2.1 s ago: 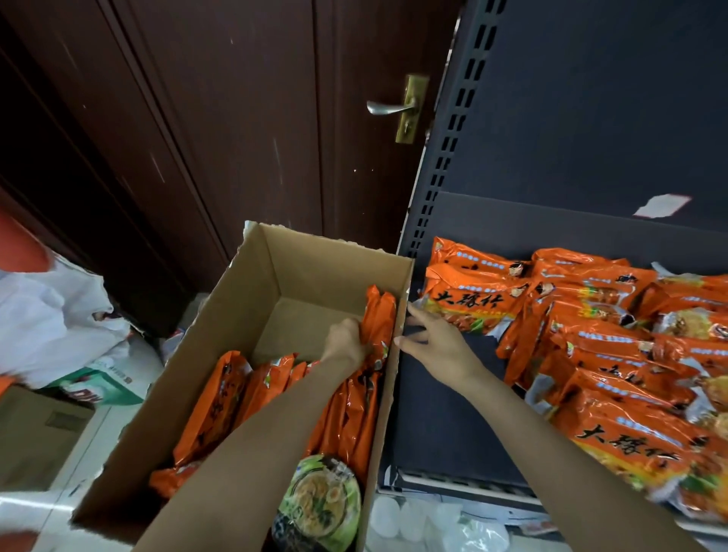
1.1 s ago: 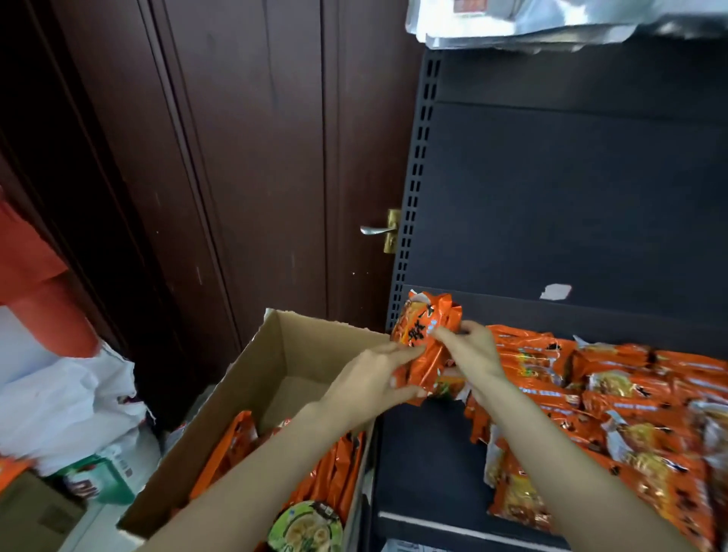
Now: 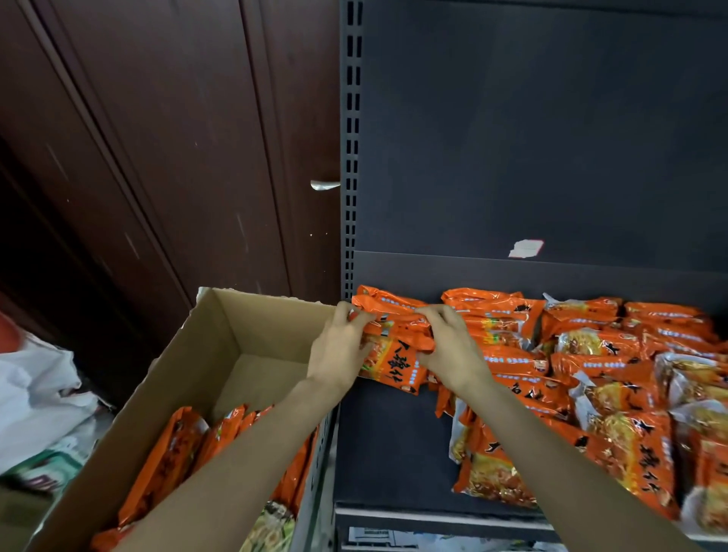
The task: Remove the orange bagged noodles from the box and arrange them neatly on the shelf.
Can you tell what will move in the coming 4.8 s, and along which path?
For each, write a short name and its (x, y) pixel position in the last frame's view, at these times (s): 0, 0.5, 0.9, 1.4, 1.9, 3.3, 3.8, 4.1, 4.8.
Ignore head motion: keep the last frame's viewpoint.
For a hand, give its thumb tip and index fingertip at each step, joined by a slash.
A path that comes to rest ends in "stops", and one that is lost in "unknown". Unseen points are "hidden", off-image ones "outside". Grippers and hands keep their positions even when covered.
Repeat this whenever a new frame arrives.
orange noodle packet: hidden hidden hidden hidden (293, 445) (304, 378) (391, 389) (396, 384) (390, 393)
left hand: (370, 339)/(374, 309) (384, 340)/(389, 302) (382, 339)/(388, 303) unknown
right hand: (417, 352)/(414, 307) (419, 345)/(421, 306) (416, 350)/(419, 299) (320, 418)/(340, 361) (307, 436)/(325, 377) (308, 407)/(314, 343) (409, 388)/(419, 351) (414, 377)/(409, 343) (371, 394)/(360, 357)

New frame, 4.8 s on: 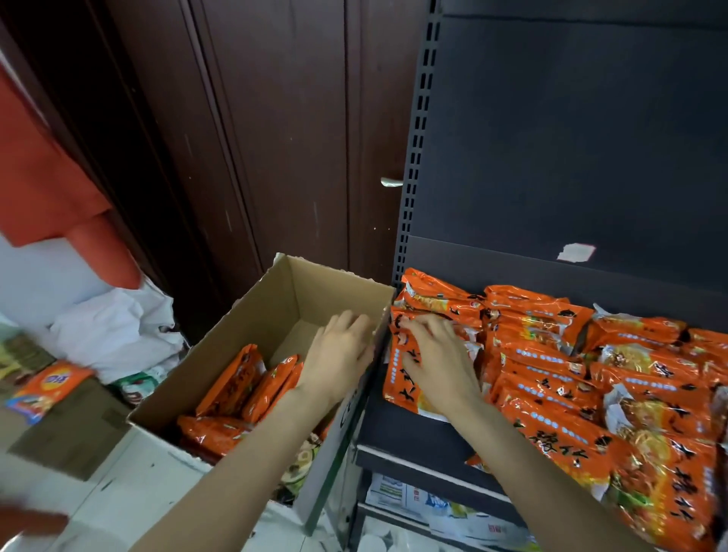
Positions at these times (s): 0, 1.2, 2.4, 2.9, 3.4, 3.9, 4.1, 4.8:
orange noodle packet: (231, 382) (219, 384) (226, 342) (202, 320) (261, 314) (355, 405) (353, 404) (377, 417)
orange noodle packet bunch: hidden (256, 392) (293, 397) (282, 334) (353, 341) (460, 419) (439, 413) (386, 366)
left hand: (370, 339)/(373, 318) (198, 345)/(214, 321) (236, 319)/(245, 308) (213, 292)/(226, 282) (270, 268)/(286, 253) (355, 338)/(370, 322) (355, 346)/(369, 330) (377, 375)/(385, 359)
right hand: (401, 350)/(397, 319) (256, 353)/(248, 353) (293, 353)/(299, 348) (290, 317)/(286, 315) (378, 292)/(372, 290) (491, 359)/(484, 362) (462, 364)/(464, 365) (374, 424)/(393, 350)

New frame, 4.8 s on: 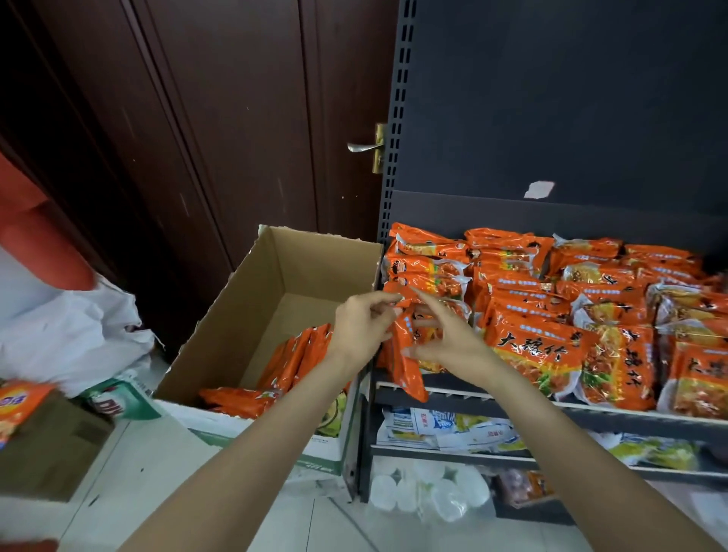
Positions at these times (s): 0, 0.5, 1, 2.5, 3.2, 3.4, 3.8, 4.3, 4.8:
orange noodle packet: (404, 344) (427, 340) stops
orange noodle packet: hidden hidden hidden (289, 360) (270, 283) (312, 265) (519, 359) (628, 395) (646, 358)
orange noodle packet bunch: hidden hidden hidden (325, 368) (322, 297) (364, 280) (581, 374) (686, 398) (669, 366)
left hand: (398, 308)/(402, 294) (405, 322)/(406, 292) (404, 330)/(414, 290) (299, 336)/(301, 330) (280, 243)/(280, 245) (320, 213)/(322, 216) (528, 279)/(524, 285) (639, 325)/(638, 333) (655, 300)/(652, 304)
right hand: (402, 350)/(407, 286) (445, 335)/(439, 301) (462, 346)/(455, 299) (326, 330)/(323, 334) (332, 252)/(327, 252) (382, 224)/(375, 224) (622, 309)/(613, 310) outside outside

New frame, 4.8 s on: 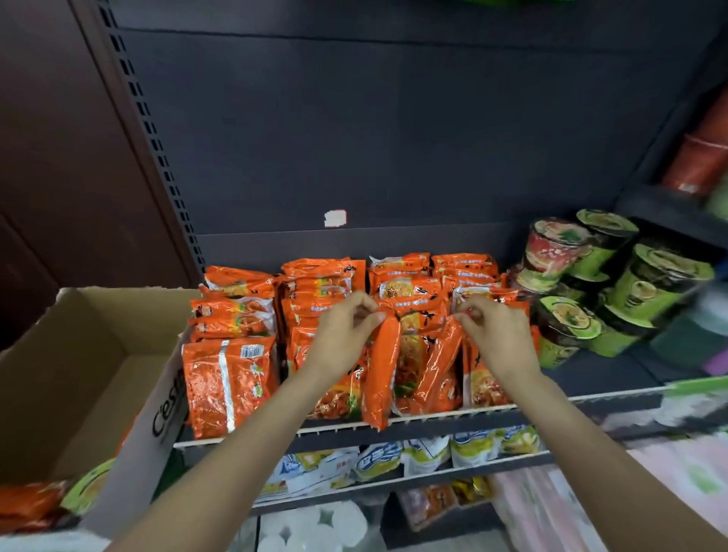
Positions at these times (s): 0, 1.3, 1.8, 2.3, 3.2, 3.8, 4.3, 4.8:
orange noodle packet: (381, 368) (368, 369) (397, 324) (446, 248) (420, 279) (408, 297) (406, 294) (412, 293)
orange noodle packet bunch: (436, 366) (416, 379) (426, 378) stops
left hand: (384, 311)/(381, 316) (355, 319)/(357, 324) (392, 277)/(401, 276) (399, 293)/(393, 278) (405, 314)/(410, 305) (407, 312)/(407, 302) (398, 302)/(396, 293) (255, 318)/(252, 315)
right hand: (459, 312)/(458, 308) (432, 381)/(396, 334) (418, 304)/(414, 288) (465, 232)/(468, 226) (432, 259)/(429, 250) (426, 280)/(420, 280) (424, 280)/(416, 272) (303, 302)/(292, 302)

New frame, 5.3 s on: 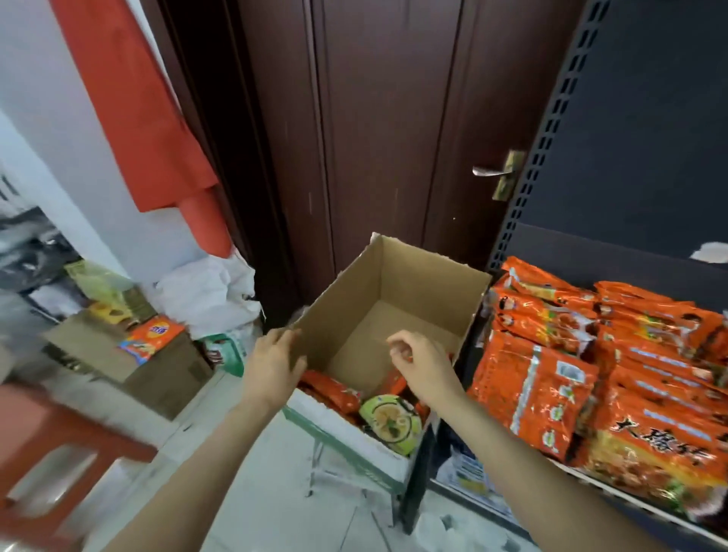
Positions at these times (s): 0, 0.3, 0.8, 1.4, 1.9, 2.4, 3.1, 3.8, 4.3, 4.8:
orange noodle packet: (331, 390) (331, 390) (328, 381) (346, 332) (584, 352) outside outside outside outside outside
left hand: (300, 359)/(297, 334) (272, 356)/(283, 332) (270, 354)/(286, 329) (303, 329)/(302, 305) (580, 312)/(580, 296) outside outside outside outside outside
right hand: (393, 349)/(384, 342) (336, 372)/(340, 351) (330, 385)/(335, 369) (369, 321)/(361, 314) (615, 351)/(613, 329) outside outside outside outside outside

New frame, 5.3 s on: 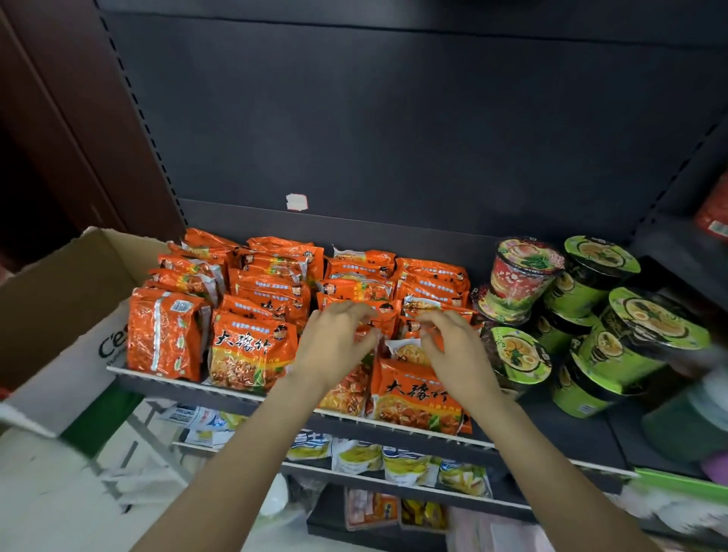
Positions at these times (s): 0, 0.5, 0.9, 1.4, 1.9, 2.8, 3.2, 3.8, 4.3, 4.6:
orange noodle packet: hidden hidden hidden hidden outside outside (52, 320) (27, 298) outside outside
orange noodle packet: (76, 355) (76, 355) (76, 355) (76, 355) (76, 355) (76, 355) (76, 355) (89, 354) (23, 301) outside
left hand: (376, 324)/(377, 309) (76, 341)/(84, 338) outside outside outside outside (15, 300)/(17, 292) (24, 288)/(25, 283) outside outside
right hand: (420, 328)/(412, 314) (144, 336)/(139, 331) outside outside outside (23, 301)/(33, 295) (87, 330)/(117, 313) (116, 332)/(120, 330) (53, 281)/(63, 276) (20, 251)/(13, 240)

